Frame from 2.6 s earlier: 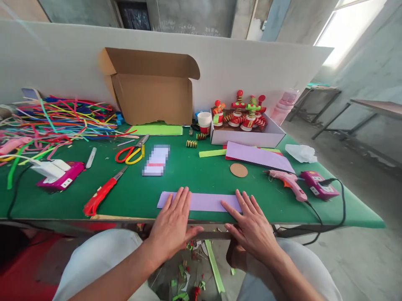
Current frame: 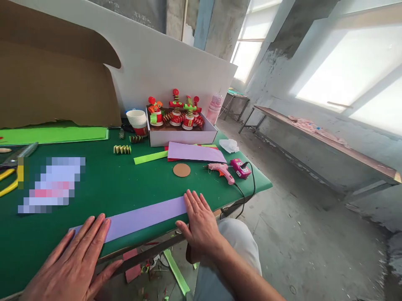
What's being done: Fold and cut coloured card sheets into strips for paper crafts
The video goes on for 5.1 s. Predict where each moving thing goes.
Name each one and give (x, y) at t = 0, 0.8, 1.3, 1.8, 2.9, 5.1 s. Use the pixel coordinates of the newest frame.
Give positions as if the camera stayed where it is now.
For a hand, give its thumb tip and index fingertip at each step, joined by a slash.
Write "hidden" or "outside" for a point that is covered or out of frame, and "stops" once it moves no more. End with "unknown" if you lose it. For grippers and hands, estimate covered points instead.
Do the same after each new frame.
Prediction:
folded purple card strip: (148, 217) (143, 214) (146, 214) (144, 217) (142, 223) (161, 215)
right hand: (173, 222)/(182, 195) (182, 211)/(184, 192) (41, 295)/(79, 228) (181, 217)/(185, 192) (172, 217)/(167, 217) (197, 198)/(195, 197)

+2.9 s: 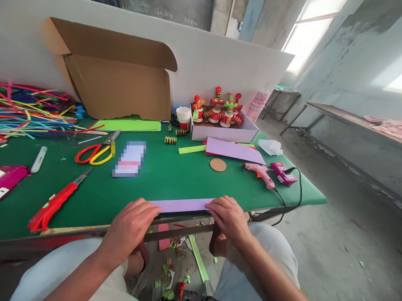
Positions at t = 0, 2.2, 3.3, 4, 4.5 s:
folded purple card strip: (183, 205) (198, 203) (194, 204) (181, 201) (197, 177)
left hand: (155, 213)/(163, 212) (145, 207)/(182, 207) (146, 203)/(182, 206) (159, 174)/(179, 168) (149, 160)/(158, 154)
right hand: (208, 207)/(202, 206) (232, 196)/(230, 194) (210, 208)/(211, 197) (188, 207)/(190, 200) (189, 182)/(196, 183)

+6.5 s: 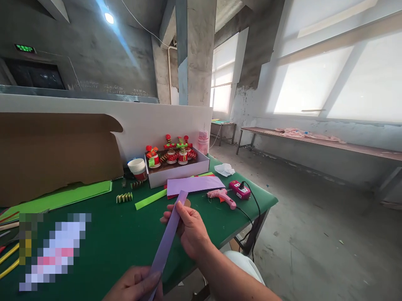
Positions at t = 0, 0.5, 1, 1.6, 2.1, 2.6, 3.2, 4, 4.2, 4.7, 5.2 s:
folded purple card strip: (167, 240) (156, 233) (151, 237) (156, 240) (164, 251) (157, 249) (152, 251) (159, 258) (159, 260) (72, 228) (103, 241)
right hand: (178, 201)/(168, 209) (154, 235)/(139, 236) (156, 233)/(130, 249) (151, 232)/(136, 249) (178, 201)/(165, 214) (190, 190)/(184, 200) (142, 237)/(132, 261) (173, 205)/(165, 223) (180, 199)/(173, 212) (153, 231)/(150, 214) (152, 233)/(152, 238)

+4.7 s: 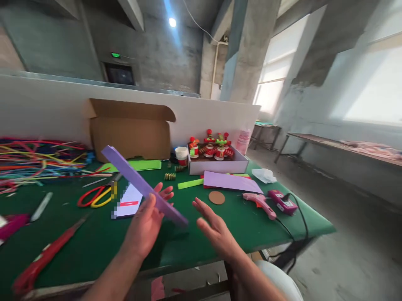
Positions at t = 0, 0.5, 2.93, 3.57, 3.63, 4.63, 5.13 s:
folded purple card strip: (146, 189) (161, 207) (196, 214) (205, 210) (206, 210) (213, 204) (219, 201)
left hand: (155, 192)/(161, 186) (168, 199)/(169, 199) (187, 208)/(186, 213) (169, 196)/(169, 205) (167, 195)/(168, 203) (164, 196)/(165, 208) (180, 209)/(177, 220)
right hand: (200, 212)/(193, 198) (195, 214)/(193, 218) (190, 207)/(179, 205) (199, 201)/(189, 201) (200, 200)/(191, 201) (206, 197)/(200, 203) (201, 204)/(191, 201)

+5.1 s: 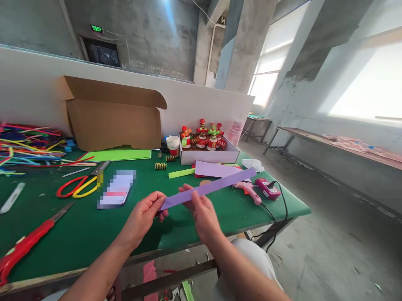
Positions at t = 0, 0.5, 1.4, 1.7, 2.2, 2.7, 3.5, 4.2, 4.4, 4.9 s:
folded purple card strip: (210, 187) (204, 194) (192, 216) (166, 220) (150, 233) (177, 241) (190, 261) (192, 277) (207, 286) (195, 272)
left hand: (171, 195)/(169, 206) (172, 207)/(163, 212) (183, 234)/(176, 229) (168, 220)/(165, 239) (146, 223)/(127, 251) (184, 247)/(180, 241) (120, 197)/(131, 202) (208, 266)/(195, 271) (220, 288)/(199, 287) (208, 275)/(193, 286)
right hand: (193, 190)/(183, 188) (210, 180)/(198, 188) (189, 213)/(189, 216) (201, 209)/(199, 215) (235, 204)/(217, 210) (167, 261)/(171, 265) (184, 274)/(186, 279) (205, 250)/(184, 246) (243, 220)/(223, 235) (290, 203)/(257, 210)

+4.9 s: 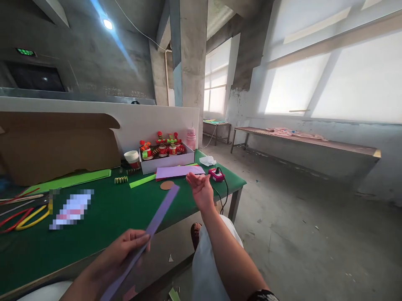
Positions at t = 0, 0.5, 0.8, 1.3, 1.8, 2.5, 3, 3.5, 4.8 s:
folded purple card strip: (147, 236) (143, 237) (147, 214) (138, 214) (139, 217) (136, 216) (141, 214) (140, 214) (134, 218)
left hand: (154, 231)/(148, 249) (154, 226)/(149, 239) (126, 225)/(116, 243) (146, 225)/(145, 209) (142, 235)/(145, 213) (106, 247)/(95, 231) (172, 232)/(169, 201) (110, 251)/(106, 224) (101, 253)/(97, 228)
right hand: (206, 171)/(192, 183) (149, 208)/(153, 213) (169, 190)/(174, 198) (174, 195)/(174, 202) (127, 233)/(138, 210) (163, 212)/(171, 199) (167, 210)/(171, 199) (167, 209)/(171, 198) (158, 213)/(164, 202)

